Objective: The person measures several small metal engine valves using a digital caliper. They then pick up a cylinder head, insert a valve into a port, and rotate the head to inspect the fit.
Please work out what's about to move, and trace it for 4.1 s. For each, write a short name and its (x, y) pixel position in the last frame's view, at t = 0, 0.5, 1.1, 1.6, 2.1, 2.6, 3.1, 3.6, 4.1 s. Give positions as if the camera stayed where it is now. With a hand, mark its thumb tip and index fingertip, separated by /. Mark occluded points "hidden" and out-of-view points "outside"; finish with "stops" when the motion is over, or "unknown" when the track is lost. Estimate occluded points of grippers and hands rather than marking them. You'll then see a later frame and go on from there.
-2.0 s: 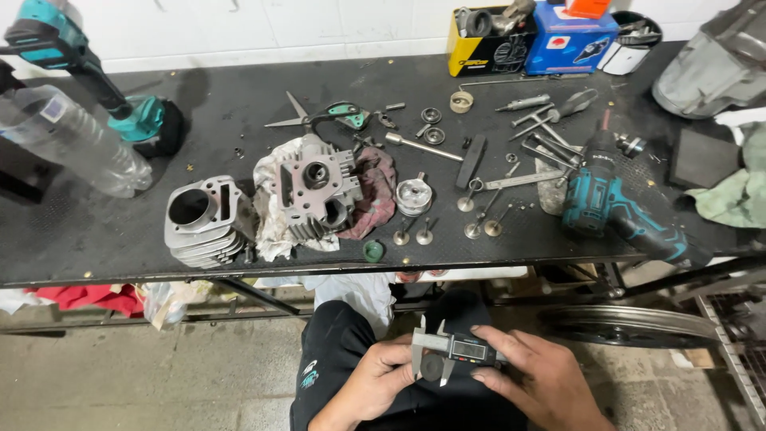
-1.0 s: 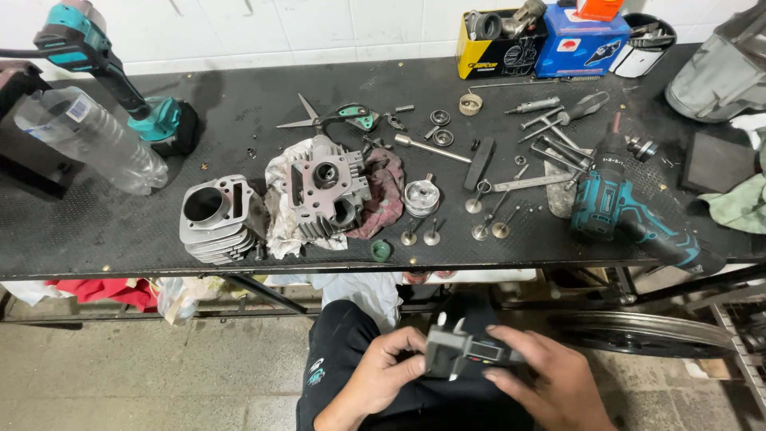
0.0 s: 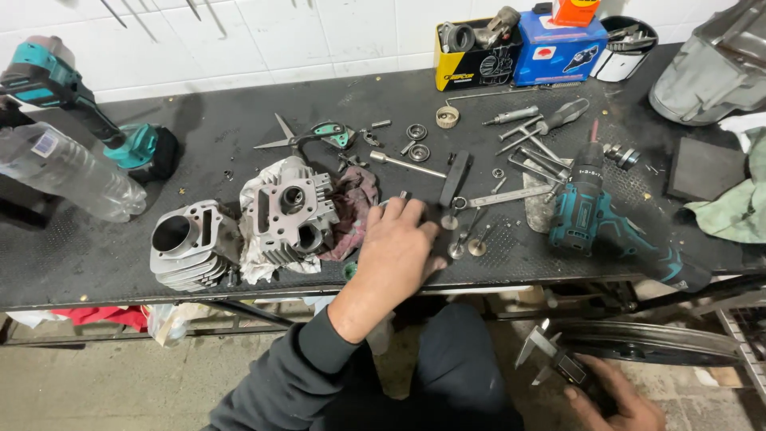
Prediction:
digital caliper: (565, 364) (570, 363) (479, 364) (454, 372) (452, 375) (450, 376) (450, 377) (453, 377) (543, 346)
shiny engine valve: (460, 245) (451, 259) (437, 376) (432, 386) (431, 393) (426, 394) (427, 395) (427, 393) (418, 358)
left hand: (439, 262)/(430, 241) (441, 274)/(432, 267) (405, 383)/(421, 377) (395, 386)/(416, 383) (409, 384)/(432, 376) (408, 385)/(433, 376) (409, 385)/(432, 378) (415, 386)/(434, 377) (405, 366)/(400, 359)
right hand: (569, 390)/(586, 356) (577, 393)/(594, 356) (493, 392)/(500, 346) (469, 401)/(474, 352) (469, 404)/(472, 356) (467, 407)/(468, 356) (466, 407)/(469, 357) (468, 408)/(473, 357) (549, 382)/(561, 347)

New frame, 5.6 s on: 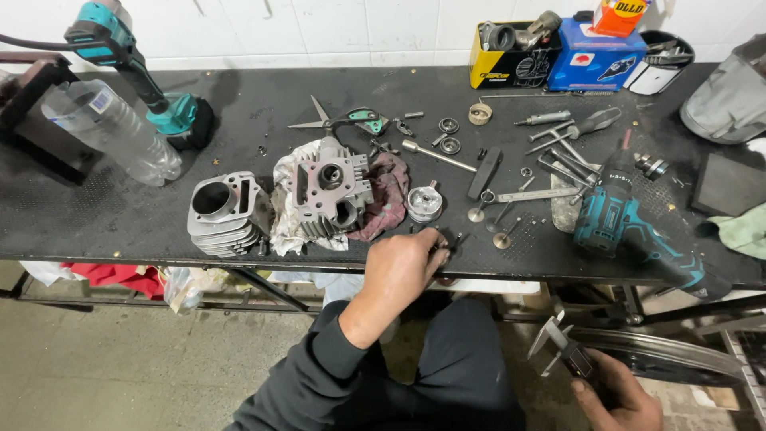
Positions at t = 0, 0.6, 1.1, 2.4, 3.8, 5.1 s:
digital caliper: (572, 353) (572, 355) (568, 353) (570, 356) (573, 351) (486, 362)
grey engine valve: (476, 213) (476, 213) (476, 213) (476, 213) (441, 302) (453, 369)
left hand: (447, 255)/(435, 247) (458, 244)/(445, 240) (458, 247)/(445, 244) (473, 188)/(473, 175) (429, 309)/(425, 294) (450, 371)/(463, 367)
right hand: (577, 382)/(593, 353) (577, 383)/(591, 352) (575, 382)/(588, 350) (575, 384)/(589, 353) (579, 381)/(592, 350) (500, 393)/(506, 341)

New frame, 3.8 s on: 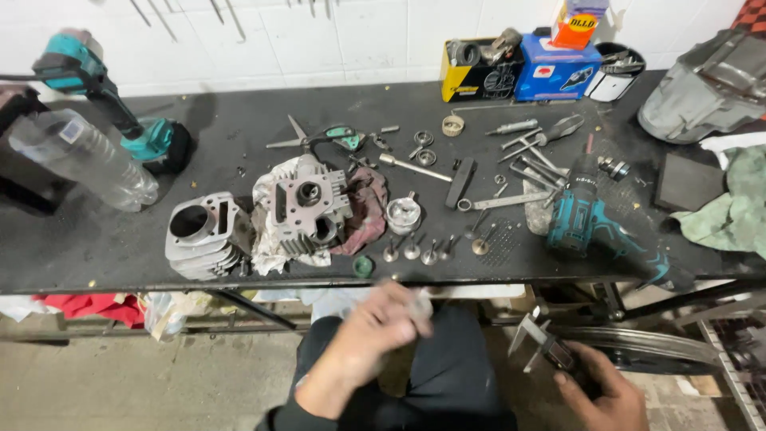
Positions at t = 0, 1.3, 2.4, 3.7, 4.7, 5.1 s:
digital caliper: (552, 348) (466, 364) (487, 356) (586, 348) (475, 356) (475, 361)
grey engine valve: (420, 308) (437, 373) (442, 364) (445, 261) stops
dark engine valve: (470, 231) (470, 231) (470, 231) (481, 204) (442, 367) (443, 369)
left hand: (407, 315)/(403, 300) (431, 375)/(444, 371) (430, 368)/(439, 366) (476, 213)/(473, 195) (439, 369)/(452, 370) (441, 372)/(452, 370)
right hand: (559, 378)/(570, 346) (480, 394)/(484, 342) (500, 391)/(506, 344) (589, 378)/(607, 346) (490, 387)/(496, 341) (489, 390)/(493, 340)

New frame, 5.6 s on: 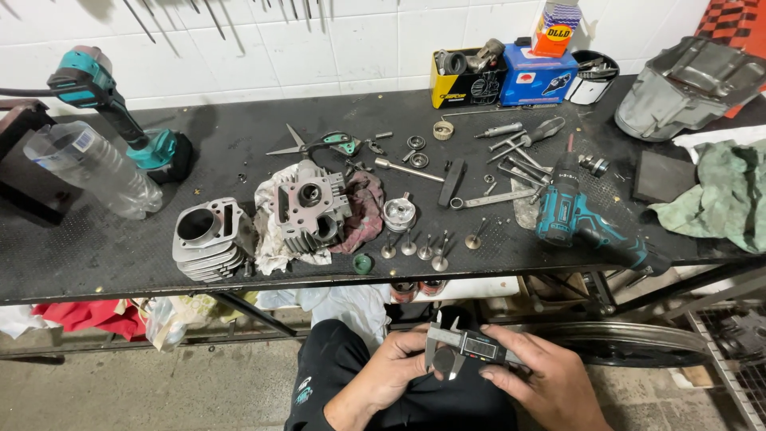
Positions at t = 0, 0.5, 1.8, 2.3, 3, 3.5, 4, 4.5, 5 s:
digital caliper: (474, 346) (476, 347) (581, 348) (590, 344) (478, 350) (475, 355) stops
dark engine valve: (444, 360) (445, 361) (471, 176) (478, 159) stops
brownish engine valve: (474, 239) (474, 239) (474, 239) (499, 228) (451, 365) (446, 370) stops
left hand: (442, 358)/(452, 358) (445, 359)/(454, 360) (491, 160)/(493, 142) (493, 230)/(489, 221) (443, 370)/(456, 365) (436, 373)/(451, 369) stops
right hand: (487, 374)/(488, 326) (489, 375)/(489, 326) (588, 371)/(601, 341) (594, 368)/(608, 337) (496, 377)/(499, 332) (490, 384)/(491, 338) stops

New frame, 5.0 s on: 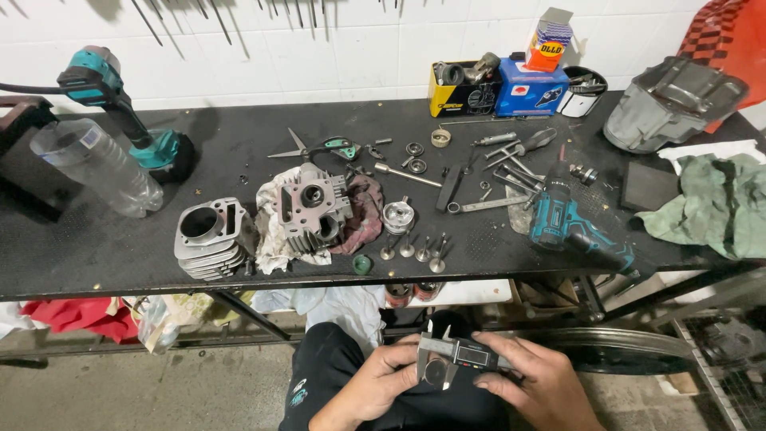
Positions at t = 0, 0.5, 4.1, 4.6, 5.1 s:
digital caliper: (464, 353) (535, 320) hidden hidden hidden
brownish engine valve: (436, 372) (425, 334) hidden hidden hidden
left hand: (427, 371)/(443, 366) (410, 347)/(406, 340) unknown
right hand: (481, 385)/(479, 331) (538, 351)/(542, 325) unknown

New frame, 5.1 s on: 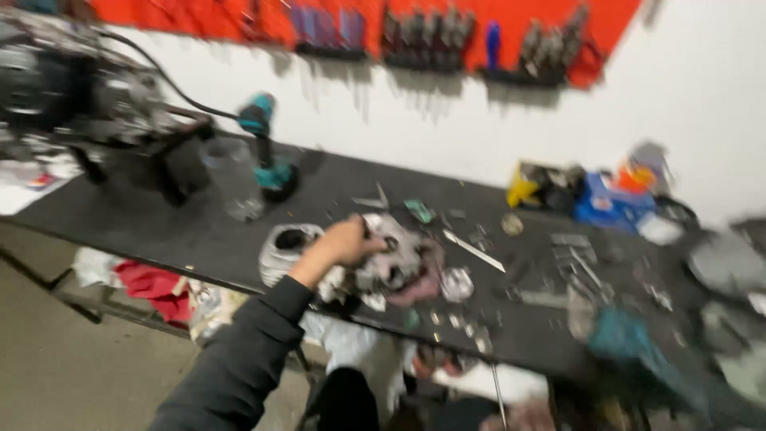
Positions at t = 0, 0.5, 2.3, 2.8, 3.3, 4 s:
brownish engine valve: hidden (521, 381) (520, 361) (482, 342) (428, 350) (411, 352)
aluminium cylinder head: (390, 255) (386, 251) (385, 250) (390, 262) (377, 313) (376, 344)
left hand: (383, 248)/(359, 233) (385, 239)/(376, 223) (379, 243)/(360, 237) (376, 252)/(372, 244) (336, 298)/(342, 280) (358, 347)/(334, 302)

